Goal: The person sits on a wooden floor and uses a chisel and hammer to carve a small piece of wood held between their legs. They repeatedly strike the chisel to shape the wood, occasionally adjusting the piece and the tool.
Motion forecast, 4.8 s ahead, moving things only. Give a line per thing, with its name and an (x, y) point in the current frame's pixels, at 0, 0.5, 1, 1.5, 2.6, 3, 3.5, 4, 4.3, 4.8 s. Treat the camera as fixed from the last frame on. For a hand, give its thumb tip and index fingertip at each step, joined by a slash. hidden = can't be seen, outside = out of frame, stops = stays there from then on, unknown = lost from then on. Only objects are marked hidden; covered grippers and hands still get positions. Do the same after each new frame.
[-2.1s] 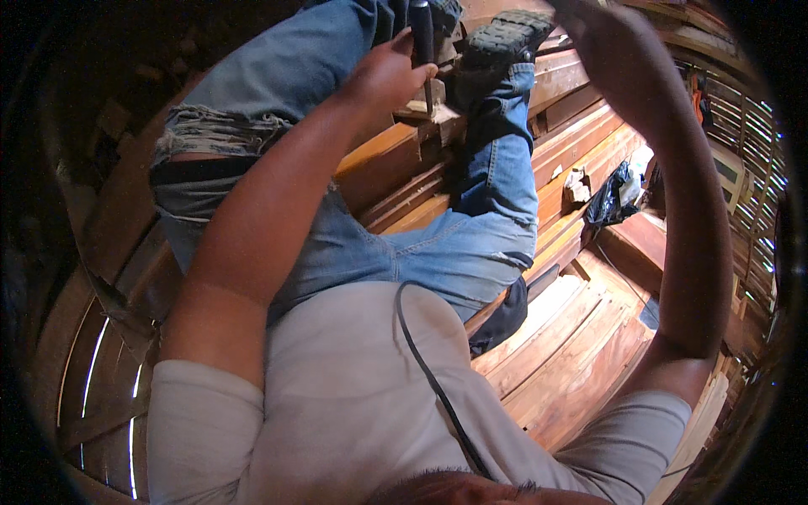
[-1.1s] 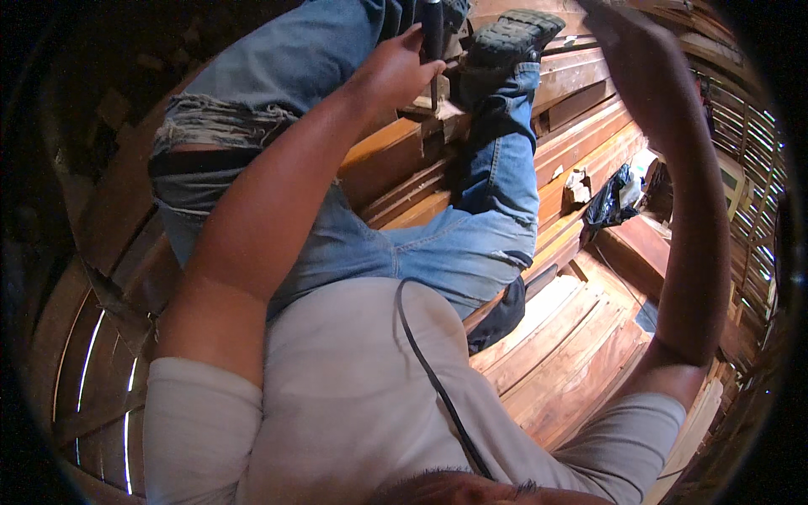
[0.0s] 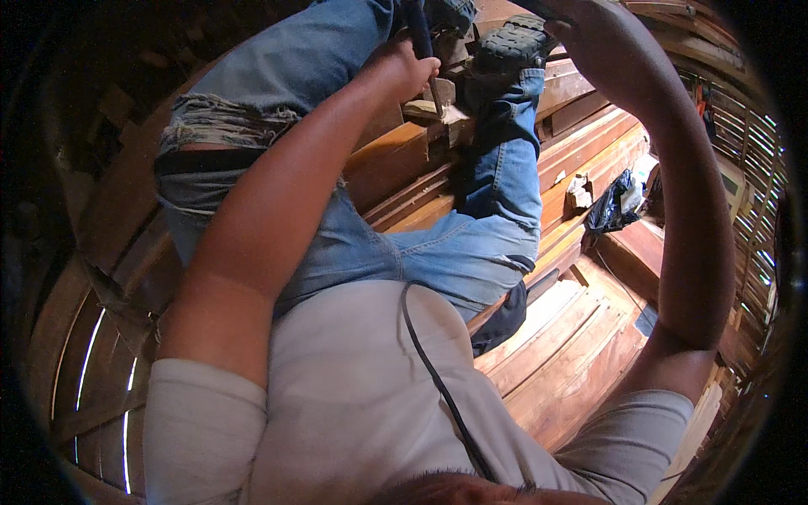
dark-handled chisel: (424, 54) (421, 55) (420, 53) (425, 56) (445, 44) (427, 45) (419, 51) (428, 53) (429, 48) (433, 43)
green-handled claw hammer: (537, 8) (530, 5) (521, 1) hidden (627, 50) (573, 110) (553, 149) (546, 149) (567, 70) hidden
left hand: (441, 61)/(426, 64) (441, 61)/(420, 65) (434, 60)/(421, 68) (441, 61)/(430, 68) (453, 49)/(435, 44) (439, 53)/(416, 53) (434, 47)/(424, 55) (445, 53)/(426, 59) (454, 55)/(428, 60) (450, 54)/(435, 55)
right hand: (560, 9)/outside (560, 15)/outside (546, 9)/outside (565, 9)/outside (628, 68)/(629, 33) (575, 151)/(580, 130) (541, 173)/(537, 172) (540, 170)/(535, 164) (582, 110)/(578, 98) outside

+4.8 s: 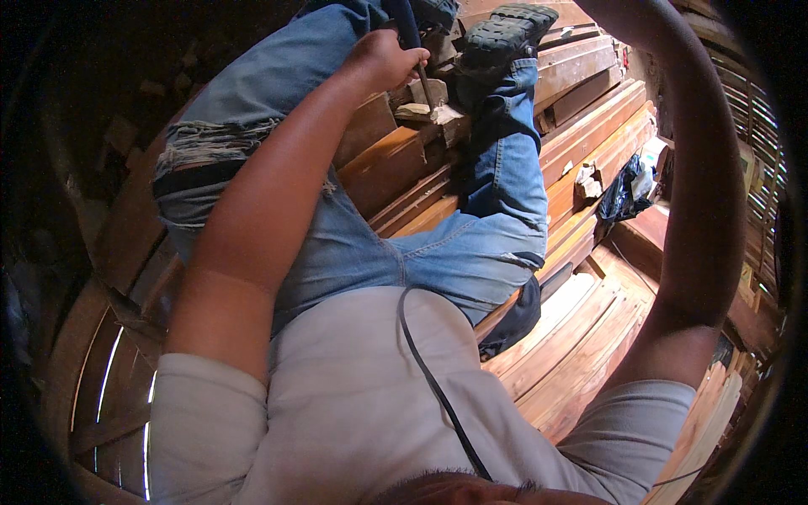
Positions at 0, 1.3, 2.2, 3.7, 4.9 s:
dark-handled chisel: (413, 47) (420, 48) (416, 51) (429, 55) (405, 51)

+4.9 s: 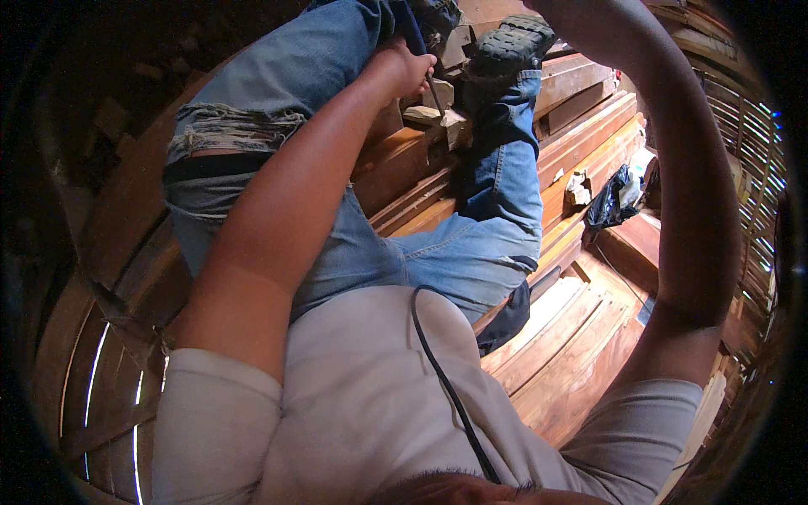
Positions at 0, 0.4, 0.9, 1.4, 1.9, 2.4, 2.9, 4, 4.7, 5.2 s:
dark-handled chisel: (419, 52) (431, 53) (434, 53) (448, 59) (436, 54) (452, 66) (454, 68) (433, 53) (428, 51) (444, 48)
green-handled claw hammer: hidden hidden hidden hidden hidden hidden hidden (546, 149) (544, 144) (582, 88)
left hand: (436, 57)/(421, 61) (457, 68)/(441, 72) (448, 64)/(428, 66) (452, 66)/(434, 72) (449, 64)/(431, 63) (452, 71)/(433, 68) (457, 81)/(441, 74) (443, 60)/(427, 54) (440, 55)/(430, 55) (458, 59)/(443, 65)
right hand: outside outside outside outside outside outside (559, 15)/outside (545, 170)/(534, 162) (544, 167)/(532, 157) (583, 120)/(574, 107)

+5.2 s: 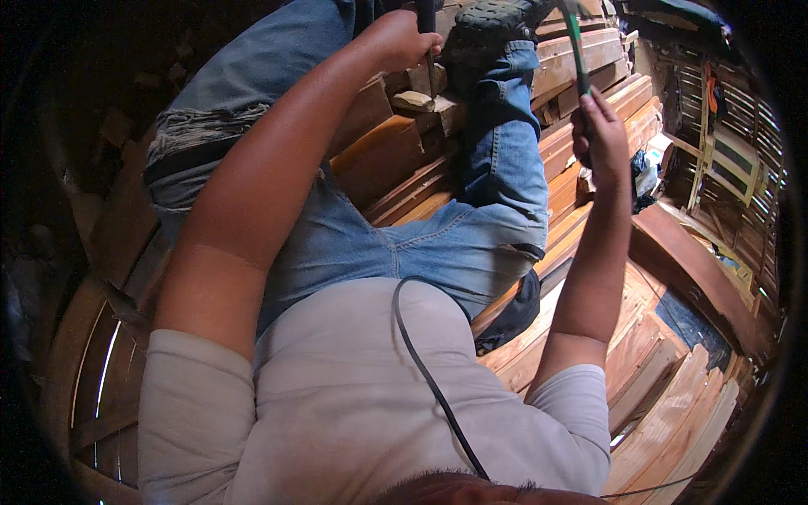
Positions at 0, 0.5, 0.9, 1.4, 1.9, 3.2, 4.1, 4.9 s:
dark-handled chisel: (427, 30) (439, 35) (433, 33) (443, 34) (430, 33) (434, 38) (444, 41) (436, 40)
green-handled claw hammer: (579, 61) outside outside outside outside hidden hidden outside
left hand: (442, 40)/(429, 47) (449, 45)/(442, 29) (449, 41)/(440, 41) (450, 48)/(443, 33) (443, 44)/(436, 30) stops
right hand: (582, 96)/(572, 82) outside outside outside outside outside outside outside

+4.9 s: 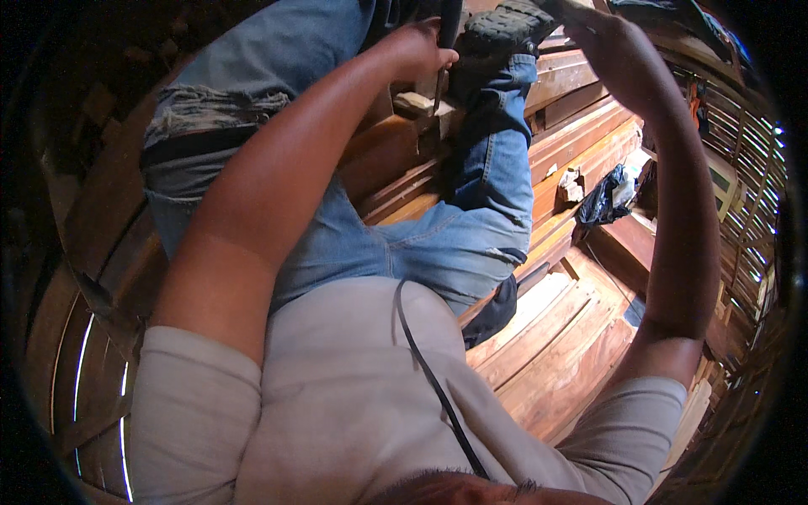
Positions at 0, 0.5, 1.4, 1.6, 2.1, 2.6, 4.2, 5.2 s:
dark-handled chisel: (446, 47) (443, 54) (451, 55) (456, 76) (455, 52) (441, 50) (448, 41) (452, 49)
green-handled claw hammer: (550, 6) (501, 15) (574, 20) (603, 11) (566, 119) (538, 150) (608, 43) (613, 37)
left hand: (453, 58)/(446, 41) (456, 63)/(449, 41) (455, 72)/(449, 50) (459, 88)/(453, 68) (461, 61)/(452, 40) (449, 60)/(444, 47) (467, 54)/(456, 44) (465, 59)/(454, 44)
right hand: (578, 7)/outside (566, 40)/(554, 25) (588, 38)/(574, 11) (607, 37)/(600, 4) (564, 147)/(554, 149) (535, 171)/(523, 169) (611, 71)/(605, 62) (621, 57)/(613, 50)

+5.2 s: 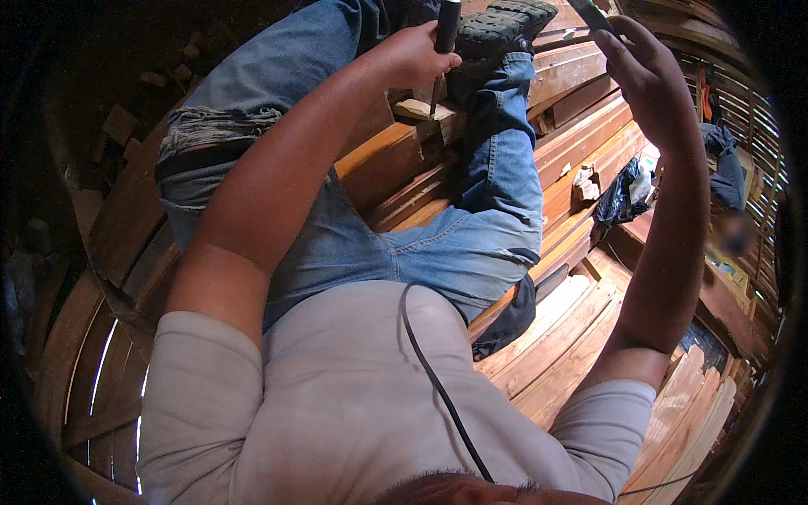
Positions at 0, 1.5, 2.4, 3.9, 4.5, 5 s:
green-handled claw hammer: (591, 15) (536, 2) (520, 3) (547, 135) (610, 25) (598, 0)
right hand: (600, 34)/(595, 29) (560, 25)/(567, 23) (563, 28)/(569, 23) (544, 153)/(536, 164) (616, 54)/(608, 54) (607, 20)/(607, 30)

